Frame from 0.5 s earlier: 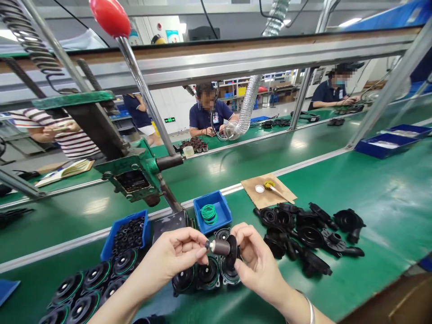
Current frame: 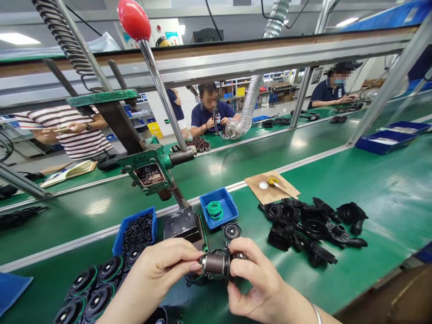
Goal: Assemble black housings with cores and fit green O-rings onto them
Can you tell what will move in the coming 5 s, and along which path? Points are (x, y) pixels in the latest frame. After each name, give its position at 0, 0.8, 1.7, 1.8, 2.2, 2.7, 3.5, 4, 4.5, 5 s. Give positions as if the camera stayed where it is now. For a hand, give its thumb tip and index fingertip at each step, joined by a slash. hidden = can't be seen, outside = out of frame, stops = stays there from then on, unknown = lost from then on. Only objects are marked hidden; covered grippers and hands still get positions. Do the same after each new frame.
cylindrical rotor core with black disc cap: (218, 264) (199, 281) (197, 277) (196, 275) (197, 274) (217, 265) (234, 239) (233, 240) (244, 219) (250, 210)
small black rubber bushing: (201, 261) (182, 278) (182, 273) (184, 272) (192, 268) (202, 262) (219, 236) (218, 239) (217, 217) hidden
left hand: (201, 261)/(206, 268) (180, 281)/(181, 282) (183, 275)/(183, 271) (182, 275)/(181, 270) (183, 271)/(182, 267) (196, 263)/(206, 260) (219, 234)/(219, 239) (225, 241)/(220, 242) (221, 213)/(217, 216) (237, 201)/(235, 201)
right hand: (237, 282)/(229, 277) (215, 300)/(216, 290) (206, 296)/(213, 279) (208, 294)/(211, 280) (210, 293)/(212, 279) (229, 271)/(227, 255) (240, 252)/(245, 235) (242, 246)/(244, 236) (250, 221)/(253, 220) (255, 212)/(259, 211)

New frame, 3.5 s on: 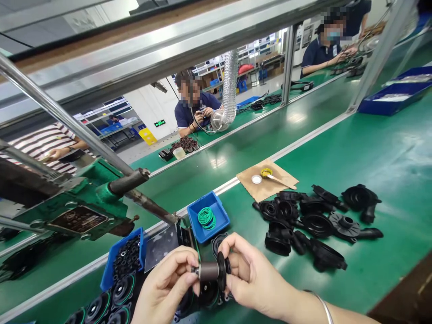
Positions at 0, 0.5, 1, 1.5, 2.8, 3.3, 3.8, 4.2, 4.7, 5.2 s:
cylindrical rotor core with black disc cap: (213, 271) (211, 273) (224, 241) (232, 225) (236, 219) (236, 223) (235, 228) (229, 227) (231, 227) outside
small black rubber bushing: (194, 271) (194, 274) (194, 242) hidden hidden hidden hidden hidden hidden hidden
small black rubber bushing: hidden hidden hidden hidden hidden hidden hidden hidden (120, 254) outside
left hand: (193, 268)/(195, 273) (201, 276)/(197, 277) (196, 238)/(196, 238) (218, 214)/(218, 213) (220, 210)/(218, 211) (204, 217)/(205, 218) (119, 259)/(121, 260) (139, 250)/(137, 251) (114, 261)/(119, 255) outside/(162, 308)
right hand: (219, 291)/(227, 261) (218, 285)/(227, 261) (227, 247)/(237, 237) (237, 230)/(245, 224) (242, 224)/(247, 222) (242, 224)/(246, 219) (237, 231)/(243, 223) (233, 232)/(239, 224) (236, 230)/(243, 224) outside

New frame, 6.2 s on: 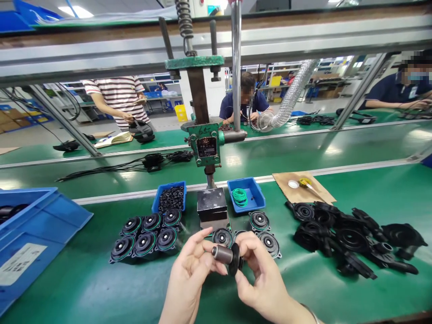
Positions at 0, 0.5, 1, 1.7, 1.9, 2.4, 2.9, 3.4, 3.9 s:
cylindrical rotor core with black disc cap: (227, 257) (240, 253) (231, 268) (220, 298) (216, 299) (212, 294) (212, 292) stops
black cup-shaped housing: (189, 274) (189, 274) (188, 282) (182, 299) (187, 301) (191, 299) (196, 302) (205, 297) (212, 293)
small black rubber bushing: (215, 252) (228, 247) (220, 264) (207, 296) hidden hidden hidden hidden hidden
left hand: (217, 254)/(213, 231) (191, 282)/(184, 253) (196, 280)/(185, 258) (171, 281)/(183, 277) (181, 280)/(191, 277) (182, 292)/(188, 280) (207, 305)/(197, 268) (206, 293)/(197, 265) (219, 304)/(211, 275)
right hand: (237, 277)/(241, 262) (248, 261)/(252, 252) (243, 276)/(245, 265) (232, 304)/(234, 288) (220, 308)/(229, 290) (215, 317)/(215, 295) (196, 316)/(199, 292) outside/(146, 304) (247, 299)/(233, 296)

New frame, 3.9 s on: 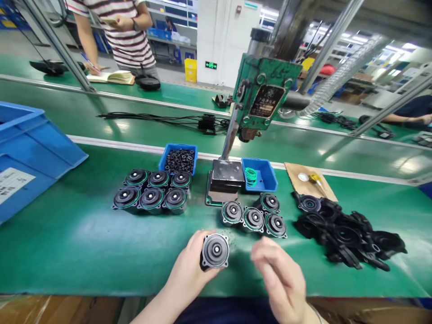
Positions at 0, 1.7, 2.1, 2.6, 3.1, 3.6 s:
green O-ring: hidden (255, 171) (221, 249) (218, 239) (217, 243) (217, 246)
left hand: (219, 263)/(216, 238) (215, 258)/(210, 227) (216, 274)/(205, 224) (204, 249)/(212, 250) (202, 250)/(210, 250) (202, 252)/(213, 250)
right hand: (261, 267)/(248, 261) (261, 171)/(261, 172) (237, 257)/(229, 252) (230, 251)/(225, 249) (225, 273)/(226, 253) (227, 269)/(226, 259)

